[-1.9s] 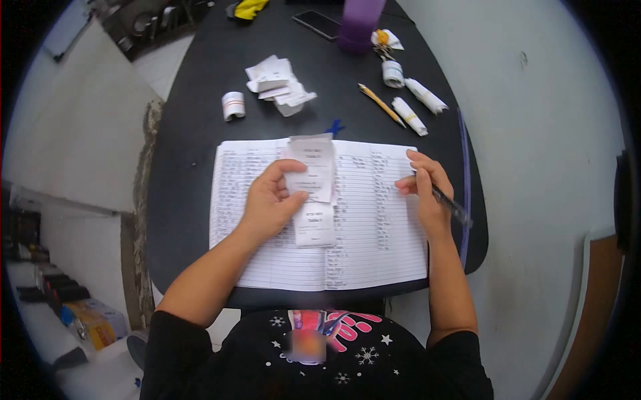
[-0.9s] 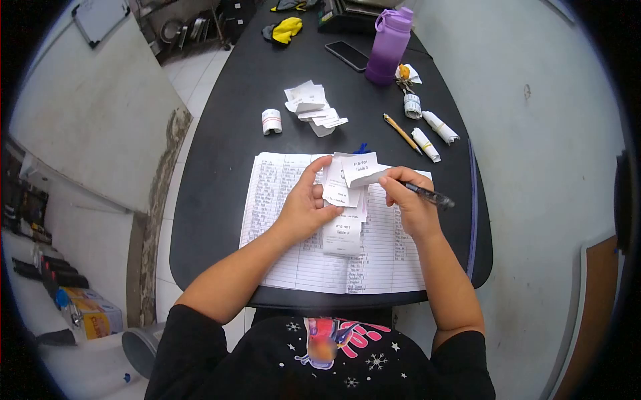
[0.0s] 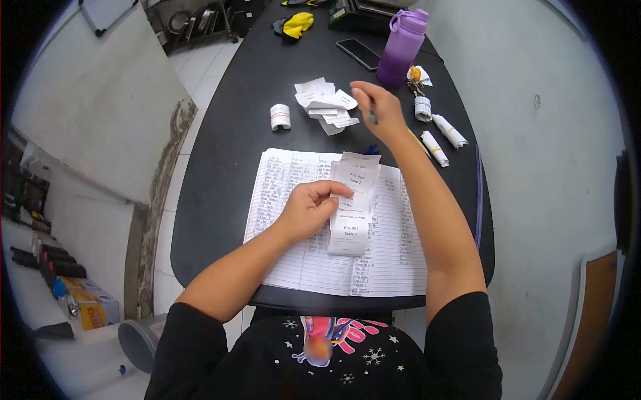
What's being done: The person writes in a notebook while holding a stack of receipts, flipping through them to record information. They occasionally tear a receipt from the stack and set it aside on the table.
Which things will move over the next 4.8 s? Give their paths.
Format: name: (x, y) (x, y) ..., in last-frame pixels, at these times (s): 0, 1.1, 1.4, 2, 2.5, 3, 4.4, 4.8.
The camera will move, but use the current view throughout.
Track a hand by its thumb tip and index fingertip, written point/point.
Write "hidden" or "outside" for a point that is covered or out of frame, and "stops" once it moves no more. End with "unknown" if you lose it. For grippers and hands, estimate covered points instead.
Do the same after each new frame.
black pen: (372, 112) (436, 222) (433, 226) (432, 232) (429, 231) (427, 228) (438, 227) (436, 230)
stack of receipts: (353, 205) (382, 220) (378, 224) (374, 228) (373, 236) (372, 223) (389, 210) (385, 211)
short white receipt: (355, 187) (381, 195) (375, 203) (370, 208) (369, 202) (317, 162) (325, 102) (325, 102)
left hand: (336, 201)/(349, 197) (307, 221)/(309, 181) (368, 237)/(365, 209) (361, 249)/(366, 219) (353, 221)/(362, 216) (312, 172)/(312, 166) (343, 239)/(347, 203) (346, 227)/(349, 193)
right hand: (357, 94)/(355, 88) (387, 217)/(380, 200) (384, 222)/(375, 206) (380, 236)/(373, 213) (377, 233)/(369, 211) (377, 229)/(370, 210) (390, 212)/(390, 194) (387, 214)/(387, 194)

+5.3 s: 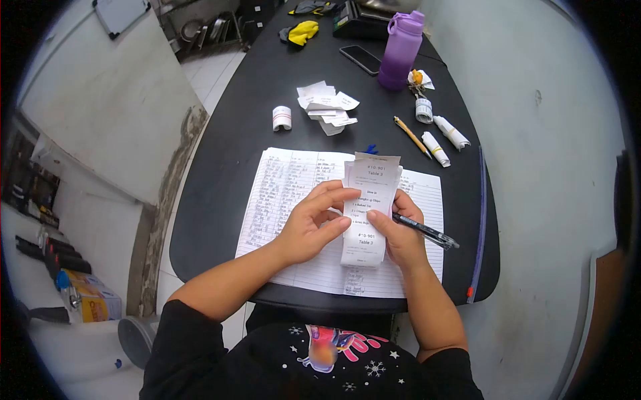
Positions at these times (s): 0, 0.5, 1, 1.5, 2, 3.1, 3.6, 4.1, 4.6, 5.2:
black pen: (424, 230) (422, 225) (470, 222) (474, 222) (455, 216) (454, 224) (454, 221) (455, 216) (456, 210) (453, 201)
stack of receipts: (369, 210) (362, 212) (351, 208) stops
left hand: (348, 223)/(358, 196) (345, 222)/(353, 199) (338, 216)/(345, 194) (336, 217)/(344, 196) stops
right hand: (371, 212)/(372, 193) (395, 195)/(380, 191) (487, 199)/(445, 208) (476, 197)/(452, 219) (428, 203)/(437, 216) (428, 211)/(434, 224) (428, 209)/(434, 222) (430, 202)/(435, 215) (430, 200)/(436, 212) (428, 191)/(435, 204)

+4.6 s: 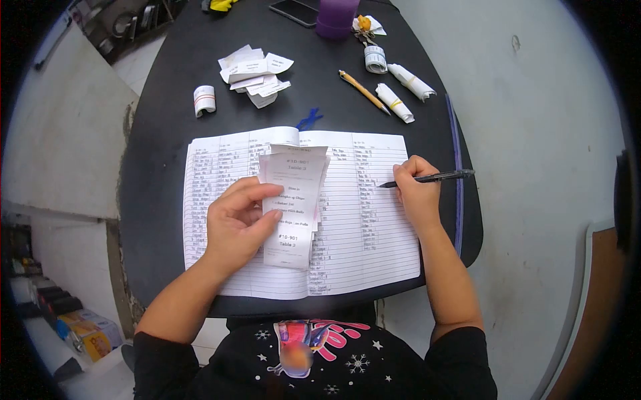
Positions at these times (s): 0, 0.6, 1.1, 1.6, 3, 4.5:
black pen: (428, 179) (424, 168) (421, 167) (419, 168) (426, 166) (404, 252)
left hand: (276, 216)/(280, 192) (278, 217)/(283, 193) (278, 216)/(282, 193) (279, 218)/(283, 194) (266, 215)/(274, 182) (273, 219)/(276, 180)
right hand: (394, 169)/(404, 183) (390, 157)/(401, 173) (387, 156)/(398, 172) (387, 158)/(397, 173) (401, 142)/(397, 156) (368, 243)/(371, 245)

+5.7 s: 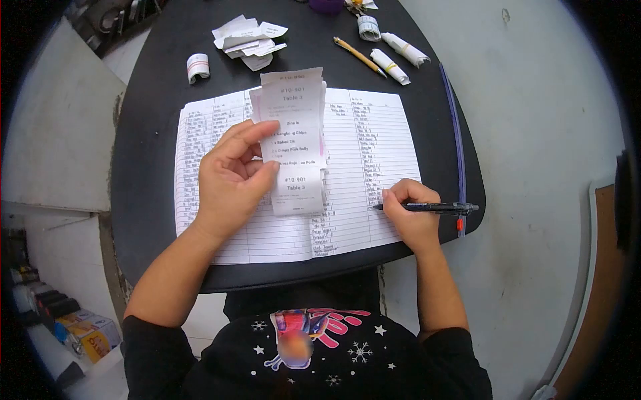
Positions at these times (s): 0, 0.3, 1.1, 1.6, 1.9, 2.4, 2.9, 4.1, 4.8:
black pen: (426, 207) (426, 208) (428, 208) (430, 210) (433, 206) (433, 206) (434, 208) (437, 208) (439, 209)
right hand: (384, 194)/(393, 205) (385, 194)/(395, 206) (388, 194)/(399, 206) (390, 193)/(401, 207) (394, 192)/(402, 204) (395, 192)/(403, 204) (395, 192)/(406, 205) (400, 192)/(410, 204) (401, 191)/(412, 204)

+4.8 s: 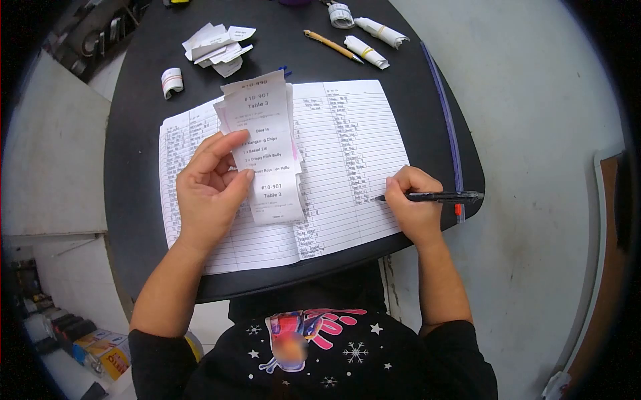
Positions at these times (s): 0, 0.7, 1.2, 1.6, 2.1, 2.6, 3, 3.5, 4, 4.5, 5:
black pen: (430, 197) (430, 197) (431, 194) (436, 194) (435, 196) (433, 197) (330, 117) (368, 113) (368, 123) (390, 111) (427, 168)
stack of receipts: (264, 149) (264, 149) (265, 150) (263, 149) (263, 148) (261, 147) (251, 139) (282, 126) (272, 133) (257, 143) (259, 143)
left hand: (249, 175)/(246, 135) (249, 175)/(247, 136) (247, 175)/(246, 136) (248, 177)/(245, 133) (247, 175)/(246, 135) (242, 174)/(240, 133) (234, 168)/(231, 128) (224, 201)/(175, 99) (246, 186)/(245, 129) (254, 185)/(253, 141) (255, 185)/(254, 141)
right hand: (387, 182)/(399, 195) (390, 182)/(402, 194) (392, 181)/(405, 195) (397, 179)/(407, 194) (396, 179)/(408, 196) (401, 151)/(386, 149) (265, 131)/(278, 123) (289, 116)/(281, 119) (283, 123)/(280, 130) (352, 72)/(312, 97) (396, 146)/(381, 174)

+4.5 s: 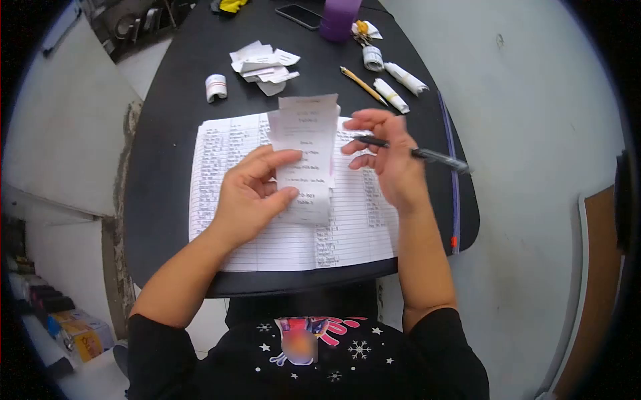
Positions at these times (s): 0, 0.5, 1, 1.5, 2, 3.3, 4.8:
black pen: (413, 152) (432, 201) (434, 212) (432, 215) (432, 215) (430, 208) (354, 156)
stack of receipts: (304, 160) (305, 160) (306, 160) (306, 161) (306, 161) (306, 162) (259, 129)
left hand: (296, 194)/(301, 158) (295, 195)/(302, 158) (294, 194)/(302, 159) (295, 193)/(304, 158) (296, 194)/(303, 159) (299, 196)/(303, 161) (254, 151)/(254, 120)
right hand: (390, 118)/(354, 131) (410, 181)/(394, 202) (399, 197)/(396, 209) (397, 200)/(399, 215) (397, 200)/(397, 213) (398, 193)/(394, 204) (292, 169)/(305, 148)

